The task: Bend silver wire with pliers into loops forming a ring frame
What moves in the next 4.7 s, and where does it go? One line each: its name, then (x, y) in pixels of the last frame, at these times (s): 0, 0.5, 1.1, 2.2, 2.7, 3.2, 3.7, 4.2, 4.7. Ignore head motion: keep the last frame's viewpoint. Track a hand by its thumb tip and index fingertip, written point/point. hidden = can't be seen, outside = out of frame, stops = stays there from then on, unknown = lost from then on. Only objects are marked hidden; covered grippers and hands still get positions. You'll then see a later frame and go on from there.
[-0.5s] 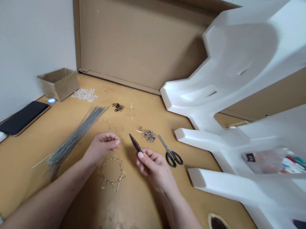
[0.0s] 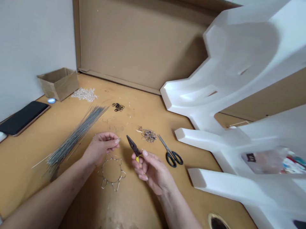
yellow-handled needle-nose pliers: (137, 152) (143, 151) (138, 153) (131, 153) (131, 153) (131, 154) (128, 153) stops
thin silver wire strand: (121, 138) (122, 139) (122, 137) (125, 139) (124, 140) (124, 141) (123, 141) (124, 143) (125, 146)
left hand: (121, 140)/(118, 141) (122, 142)/(117, 141) (122, 144)/(118, 143) (123, 146)/(119, 147) (122, 147)/(119, 146) (122, 146)/(119, 146) (121, 145)/(118, 146) (123, 146)/(117, 149) (124, 148)/(119, 149)
right hand: (141, 150)/(133, 157) (138, 154)/(139, 155) (138, 160)/(139, 162) (129, 158)/(125, 158) (127, 157)/(126, 160) (127, 156)/(128, 160) (128, 156)/(122, 160) (129, 157)/(123, 161) (129, 157)/(124, 164)

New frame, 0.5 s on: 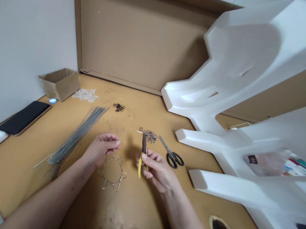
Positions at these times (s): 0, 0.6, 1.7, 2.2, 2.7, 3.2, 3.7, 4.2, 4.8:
yellow-handled needle-nose pliers: (144, 151) (139, 154) (131, 154) (131, 154) (132, 154) (128, 154) (129, 154) (129, 154) (133, 152)
thin silver wire strand: (122, 139) (123, 137) (126, 139) (125, 141) (125, 142) (124, 142) (124, 143) (125, 147) (126, 143)
left hand: (123, 142)/(118, 142) (123, 144)/(119, 143) (124, 147)/(120, 147) (123, 147)/(120, 146) (123, 147)/(120, 147) (122, 145)/(118, 146) (124, 147)/(117, 150) (125, 149)/(120, 150) (125, 147)/(120, 148)
right hand: (139, 155)/(140, 156) (139, 161)/(140, 163) (130, 159)/(126, 159) (127, 158)/(127, 161) (128, 157)/(128, 161) (129, 157)/(123, 161) (130, 158)/(123, 161) (130, 158)/(124, 164) (130, 159)/(127, 157)

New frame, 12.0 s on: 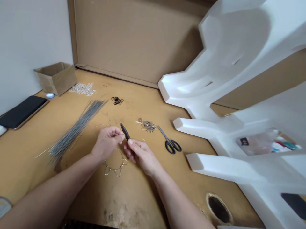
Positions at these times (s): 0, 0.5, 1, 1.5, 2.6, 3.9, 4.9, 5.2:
yellow-handled needle-nose pliers: (128, 137) (128, 138) (120, 129) (119, 124) (120, 126) (122, 127) (117, 137) (116, 138)
thin silver wire strand: (126, 135) (126, 136) (118, 128) (117, 125) stops
left hand: (124, 136)/(123, 139) (125, 137)/(123, 139) (118, 128)/(116, 129) (116, 123)/(117, 124) (116, 124)/(116, 125) (117, 125)/(116, 126) (117, 120)/(114, 121) (120, 123)/(117, 124)
right hand: (128, 138)/(126, 149) (127, 139)/(128, 152) (122, 126)/(121, 140) (121, 122)/(120, 134) (122, 124)/(119, 136) (122, 127)/(122, 136) (119, 138)/(122, 143) (118, 140)/(122, 146)

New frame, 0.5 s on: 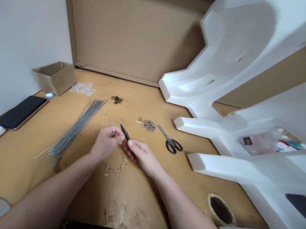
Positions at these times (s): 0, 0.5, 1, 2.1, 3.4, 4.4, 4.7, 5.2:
yellow-handled needle-nose pliers: (128, 138) (120, 129) (119, 125) (119, 126) (122, 127) (117, 137) (116, 139) (131, 126)
thin silver wire strand: (126, 135) (118, 128) (117, 125) (118, 125) (119, 126) (116, 125) (118, 125) (111, 122)
left hand: (125, 137)/(123, 139) (117, 128)/(116, 129) (116, 123)/(116, 123) (116, 124)/(116, 124) (117, 125)/(116, 126) (117, 119)/(114, 121) (120, 122)/(117, 124) (113, 115)/(109, 116)
right hand: (127, 139)/(128, 152) (121, 126)/(121, 140) (121, 121)/(120, 133) (122, 124)/(119, 136) (122, 127)/(122, 136) (119, 138)/(122, 143) (117, 140)/(122, 146) (131, 127)/(135, 127)

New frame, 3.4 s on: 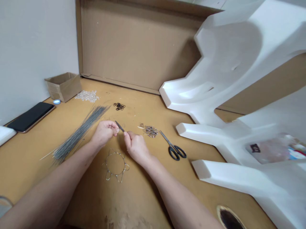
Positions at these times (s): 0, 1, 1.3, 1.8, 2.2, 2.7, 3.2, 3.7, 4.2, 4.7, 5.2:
yellow-handled needle-nose pliers: (123, 131) (118, 141) (117, 142) (132, 131) (130, 134) (129, 134) stops
thin silver wire strand: (120, 131) (118, 130) (119, 129) (113, 126) (119, 127) (123, 136) (125, 132) (130, 132) (129, 132) stops
left hand: (118, 130)/(118, 130) (118, 124)/(116, 125) (122, 127)/(119, 128) (115, 120)/(111, 121) (119, 124)/(116, 124) (126, 130)/(124, 130) (128, 127)/(127, 129) (129, 133)/(128, 131) (129, 133)/(126, 133) (126, 133)/(124, 133) (127, 135)/(125, 134)
right hand: (123, 132)/(124, 141) (120, 142)/(124, 148) (119, 144)/(123, 150) (132, 132)/(136, 133) (131, 137)/(131, 133) (122, 139)/(121, 139) (121, 134)/(123, 138) (133, 127)/(134, 128) (131, 127)/(132, 128) (128, 129)/(130, 129) (128, 130)/(130, 131)

